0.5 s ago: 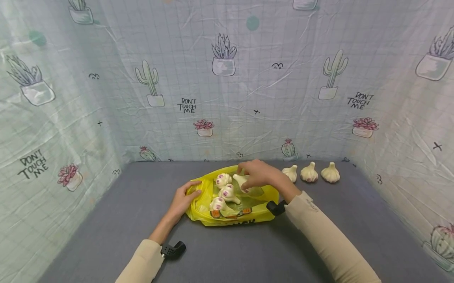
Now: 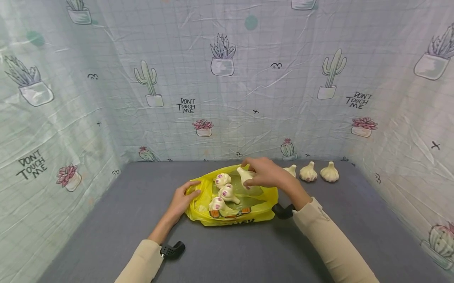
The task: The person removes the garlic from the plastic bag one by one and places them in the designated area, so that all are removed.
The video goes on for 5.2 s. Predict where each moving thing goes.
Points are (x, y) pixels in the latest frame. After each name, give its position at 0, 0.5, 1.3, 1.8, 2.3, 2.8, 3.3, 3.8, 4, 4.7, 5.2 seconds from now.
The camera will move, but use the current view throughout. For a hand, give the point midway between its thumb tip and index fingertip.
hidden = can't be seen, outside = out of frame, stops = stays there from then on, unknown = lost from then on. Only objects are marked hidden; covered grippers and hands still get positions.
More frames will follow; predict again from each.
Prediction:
white garlic bulb: (248, 178) (250, 175) (252, 175) (254, 173) (258, 172) (262, 171) (267, 170) (273, 168) (276, 168) (286, 170) (290, 173)
right hand: (241, 177) (244, 173) (246, 170) (249, 170) (253, 170) (258, 169) (263, 167) (270, 165) (272, 164) (283, 165) (287, 171)

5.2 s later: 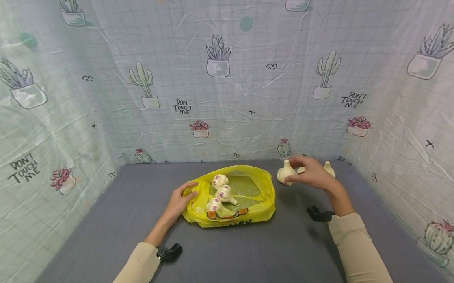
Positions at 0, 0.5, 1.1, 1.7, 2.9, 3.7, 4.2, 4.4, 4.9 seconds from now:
white garlic bulb: (287, 173) (293, 178) (295, 186) (294, 188) stops
right hand: (284, 171) (290, 177) (294, 186) (294, 189) (291, 192) (290, 190) (292, 189) (293, 188) (293, 181)

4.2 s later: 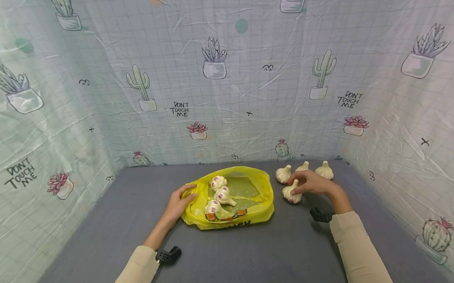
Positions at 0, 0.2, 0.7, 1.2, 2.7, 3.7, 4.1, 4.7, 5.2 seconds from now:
right hand: (290, 189) (291, 188) (291, 181) (291, 173) (261, 166) (232, 172) (225, 174) (220, 184) (220, 190)

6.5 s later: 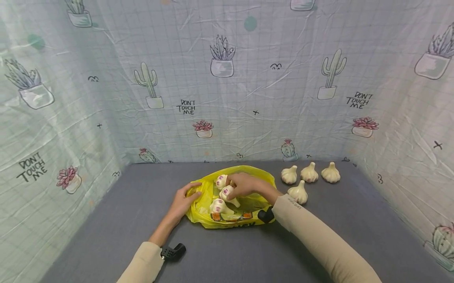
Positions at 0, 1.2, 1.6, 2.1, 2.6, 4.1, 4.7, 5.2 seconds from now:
white garlic bulb with purple marks: (228, 193) (243, 180) (246, 178) (251, 178) (260, 176) (286, 177) (294, 175) (297, 175)
right hand: (225, 194) (236, 180) (241, 177) (246, 177) (256, 175) (282, 176) (289, 174) (292, 173)

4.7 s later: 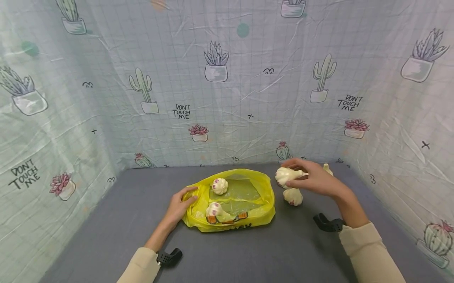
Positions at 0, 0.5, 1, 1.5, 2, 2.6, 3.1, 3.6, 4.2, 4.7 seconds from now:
white garlic bulb with purple marks: (287, 177) (291, 176) (293, 176) (296, 176) (304, 175) (311, 176) (316, 177) (318, 179) (320, 181) (320, 183)
right hand: (283, 175) (286, 175) (288, 176) (291, 176) (298, 175) (307, 174) (312, 175) (314, 177) (316, 179) (316, 181)

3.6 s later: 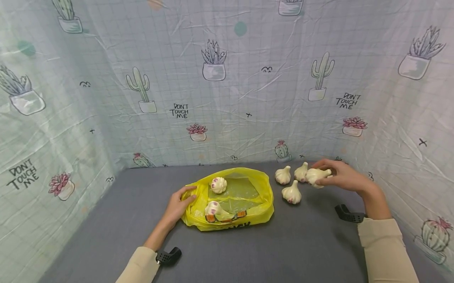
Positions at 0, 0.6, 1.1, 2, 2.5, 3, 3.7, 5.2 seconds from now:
white garlic bulb with purple marks: (316, 177) (318, 179) (319, 181) (316, 186) (315, 189) stops
right hand: (312, 176) (314, 178) (314, 179) (313, 184) (310, 187) stops

